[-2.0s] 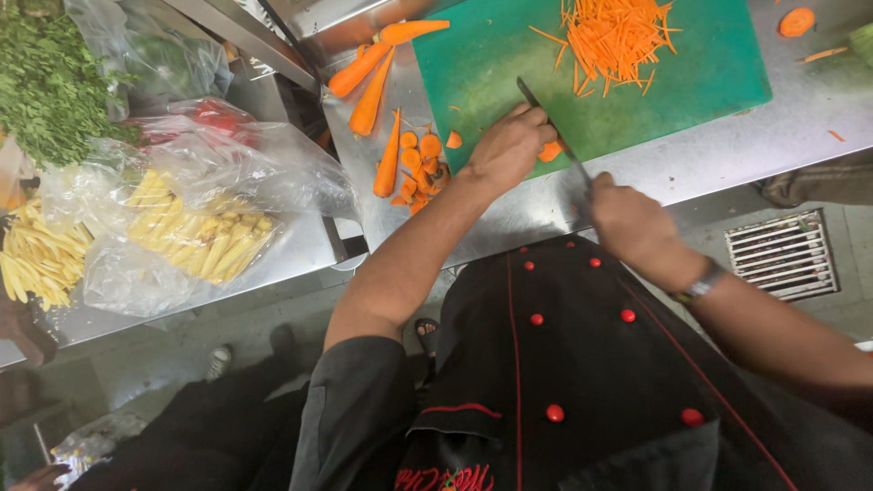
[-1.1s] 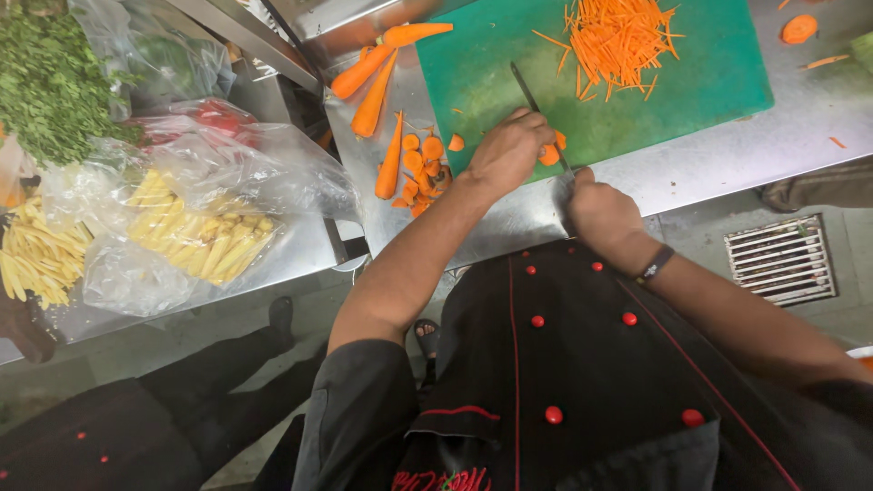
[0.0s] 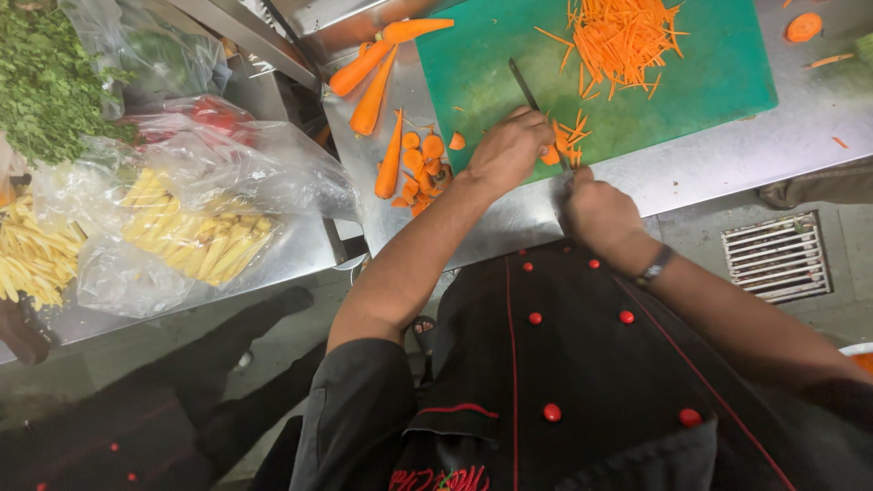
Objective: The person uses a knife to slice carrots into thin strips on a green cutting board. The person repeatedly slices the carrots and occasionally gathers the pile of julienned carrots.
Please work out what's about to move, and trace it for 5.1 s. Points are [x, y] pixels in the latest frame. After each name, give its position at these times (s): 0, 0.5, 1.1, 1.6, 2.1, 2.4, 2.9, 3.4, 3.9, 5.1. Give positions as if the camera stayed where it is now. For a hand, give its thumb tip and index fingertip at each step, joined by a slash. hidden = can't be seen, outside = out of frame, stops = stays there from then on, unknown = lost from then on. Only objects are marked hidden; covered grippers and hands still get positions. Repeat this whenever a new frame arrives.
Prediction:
left hand: [542, 150]/[547, 146] [542, 151]/[546, 147] [538, 154]/[545, 144] [528, 146]/[536, 144] [529, 146]/[536, 146] [531, 146]/[538, 145] [528, 144]/[540, 141] [522, 145]/[539, 141] [526, 146]/[541, 140] [527, 139]/[532, 138]
right hand: [579, 204]/[592, 188] [578, 202]/[590, 187] [569, 196]/[582, 184] [586, 218]/[594, 193] [583, 224]/[581, 194] [584, 228]/[580, 201] [577, 217]/[581, 191] [585, 221]/[587, 192] [576, 197]/[585, 184] [575, 203]/[581, 178]

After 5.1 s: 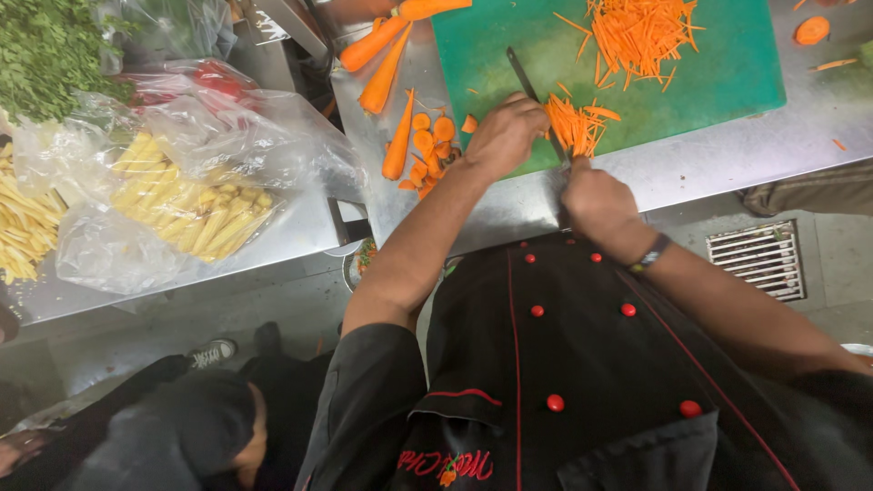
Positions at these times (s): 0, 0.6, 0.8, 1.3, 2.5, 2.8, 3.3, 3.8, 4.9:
long kitchen knife with brown handle: [548, 121] [552, 126] [549, 114] [609, 48] [608, 82] [601, 69] [569, 123] [542, 169] [535, 175]
peeled carrot: [398, 142] [398, 142] [398, 142] [398, 142] [398, 142] [392, 138] [505, 205] [461, 201] [464, 196]
left hand: [537, 133]/[542, 133] [533, 133]/[542, 134] [530, 133]/[544, 133] [572, 154]/[537, 104] [484, 136]/[462, 119] [408, 153]/[391, 137] [518, 190]/[520, 162] [480, 183]/[481, 178] [497, 173]/[475, 147]
right hand: [580, 200]/[587, 176] [579, 203]/[580, 177] [576, 203]/[584, 172] [628, 180]/[626, 132] [649, 181]/[640, 162] [642, 172]/[630, 159] unknown

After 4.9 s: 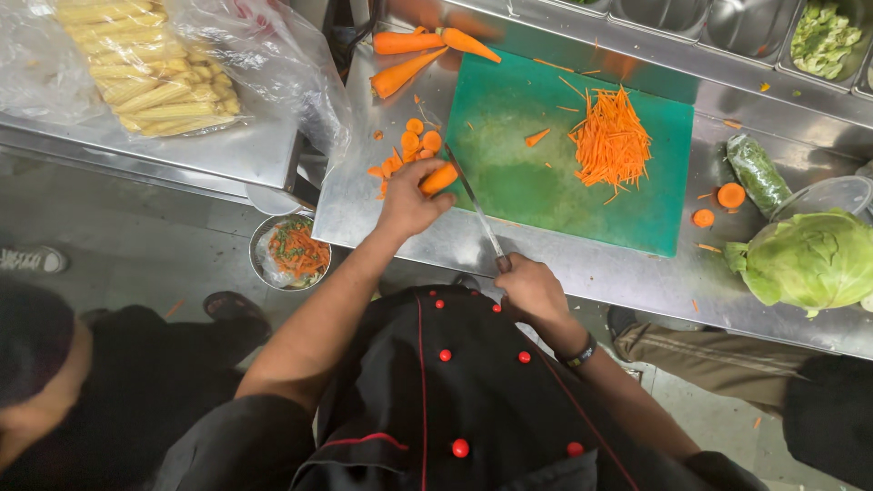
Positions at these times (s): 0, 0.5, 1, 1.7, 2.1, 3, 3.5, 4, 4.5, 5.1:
long kitchen knife with brown handle: [477, 209] [477, 202] [511, 190] [467, 186] [535, 197] [544, 176] stops
peeled carrot: [438, 179] [446, 183] [438, 175] [423, 211] [466, 168] [456, 156] stops
handful of carrot ends and offcuts: [419, 140] [419, 140] [419, 140] [419, 140] [419, 140] [413, 174] [408, 185] [411, 173] [400, 192] [416, 200]
handful of carrot trimmings: [390, 168] [390, 168] [390, 168] [390, 168] [390, 168] [406, 199] [402, 205] [401, 194] hidden hidden
left hand: [444, 193]/[439, 162] [447, 194]/[458, 174] [440, 182]/[436, 159] [434, 220]/[418, 194] [483, 175]/[465, 149] [422, 215]/[401, 143] [418, 212]/[420, 160] [423, 191]/[425, 157] [417, 210]/[409, 193] [436, 226]/[432, 214]
right hand: [510, 292]/[500, 283] [497, 270]/[504, 249] [509, 279]/[503, 266] [483, 267]/[472, 252] [533, 248]/[525, 228] [421, 214]/[403, 185] [435, 197]/[429, 160] [449, 189]/[450, 135] [458, 169]/[457, 131] [448, 177]/[455, 147]

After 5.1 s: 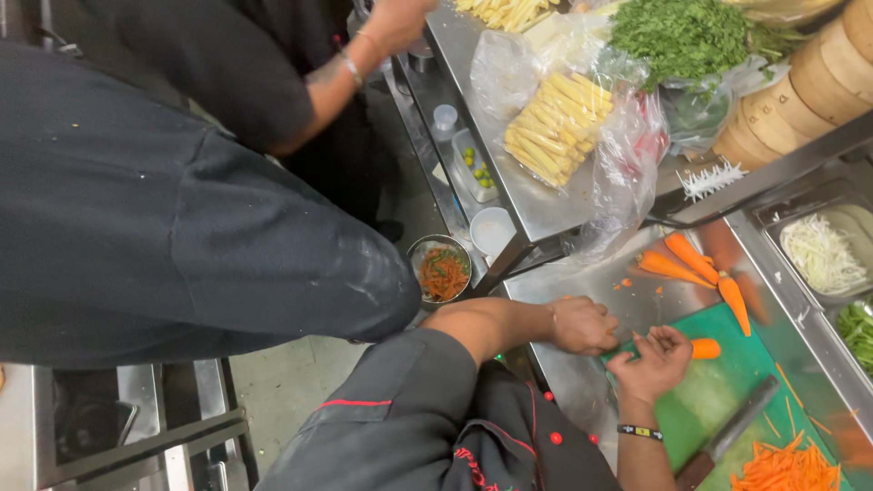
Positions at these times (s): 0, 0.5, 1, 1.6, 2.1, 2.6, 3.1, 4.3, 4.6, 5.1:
long kitchen knife with brown handle: [727, 434] [727, 434] [727, 434] [727, 434] [727, 434] [727, 434] [727, 434] [727, 434] [727, 434] [733, 414]
handful of carrot ends and offcuts: [597, 327] [627, 278] [475, 324] [467, 326] [459, 265] stops
handful of carrot trimmings: hidden [585, 322] [585, 322] [585, 322] [585, 322] [612, 337] hidden [439, 308] [443, 278] [443, 278]
left hand: [596, 356]/[602, 346] [646, 288]/[645, 279] [472, 291]/[475, 297] [445, 317]/[459, 320] [480, 290]/[474, 284] [612, 352]/[634, 334] [598, 326]/[601, 316] [448, 301]/[445, 303] [424, 297]/[416, 298] [493, 283]/[482, 264]
right hand: [630, 342]/[660, 332] [643, 343]/[667, 339] [662, 371]/[683, 359] [661, 433]/[684, 392] [629, 377]/[652, 352] [637, 357]/[658, 342] [637, 376]/[658, 362] [639, 376]/[657, 360] [640, 362]/[653, 350] [651, 458]/[661, 442]

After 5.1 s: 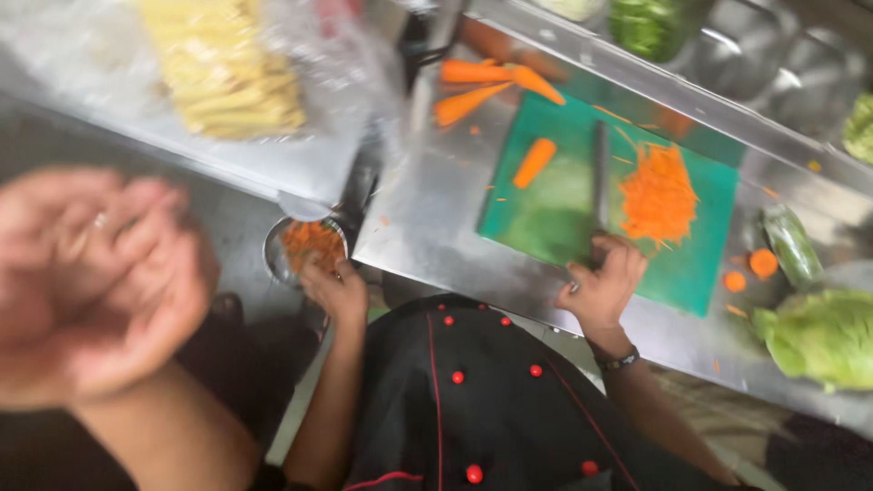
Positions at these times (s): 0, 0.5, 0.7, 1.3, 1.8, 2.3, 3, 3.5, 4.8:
long kitchen knife with brown handle: [600, 205] [616, 249] [607, 270] [634, 254] [647, 250] [622, 245] [625, 256] [616, 230] [607, 237]
peeled carrot: [533, 162] [594, 160] [567, 142] [653, 241] [645, 243] [638, 247] [638, 243] [639, 245] [629, 243]
left hand: [344, 260]/[318, 253] [575, 175]/[581, 142] [541, 155]/[550, 130] [602, 253]/[612, 240] [599, 240]/[605, 239] [594, 241]/[605, 243] [593, 240]/[605, 242] [595, 242]/[603, 241] [592, 240]/[598, 236]
right hand: [572, 285]/[570, 270] [592, 307]/[584, 295] [582, 342]/[580, 333] [601, 323]/[616, 296] [619, 344]/[633, 302] [595, 333]/[609, 299] [588, 340]/[603, 306] [585, 323]/[600, 298] [576, 322]/[589, 300]

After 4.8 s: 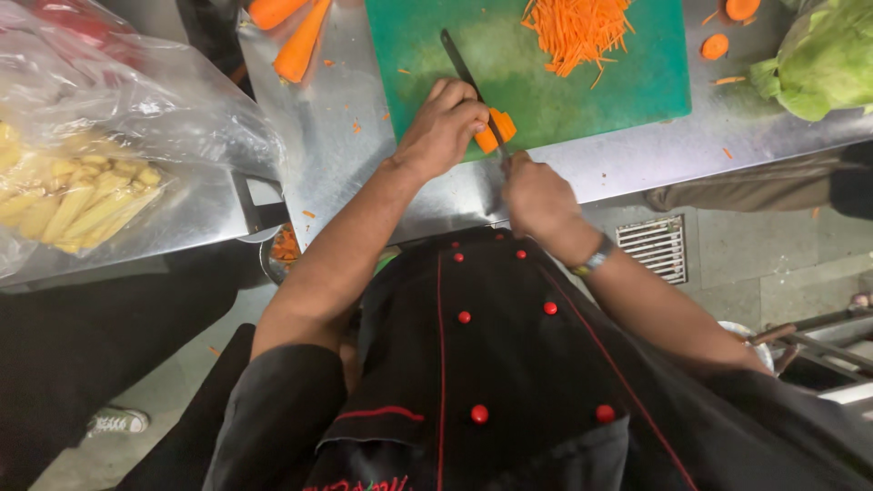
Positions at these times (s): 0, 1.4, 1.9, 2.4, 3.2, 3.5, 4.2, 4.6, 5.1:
long kitchen knife with brown handle: [487, 115] [485, 117] [473, 112] [492, 123] [548, 120] [543, 121] [526, 142] [510, 153] [519, 128]
peeled carrot: [482, 132] [477, 134] [476, 129] [411, 89] stops
stack of flat carrot slices: [502, 125] [502, 125] [502, 125] [502, 125] [495, 130] [473, 119] [452, 123] [472, 129] [482, 125]
left hand: [480, 125]/[481, 118] [476, 123]/[475, 119] [473, 125]/[476, 119] [413, 93]/[408, 74] [503, 125]/[502, 105] [488, 153]/[473, 151] [437, 130]/[427, 146] [486, 151]/[472, 99] [466, 137]/[488, 116]
right hand: [521, 214]/[524, 182] [507, 209]/[511, 178] [509, 184]/[517, 173] [511, 205]/[503, 198] [553, 217]/[546, 216] [557, 222]/[548, 218] [553, 237]/[548, 231] [546, 218]/[540, 180] [554, 201]/[553, 179]

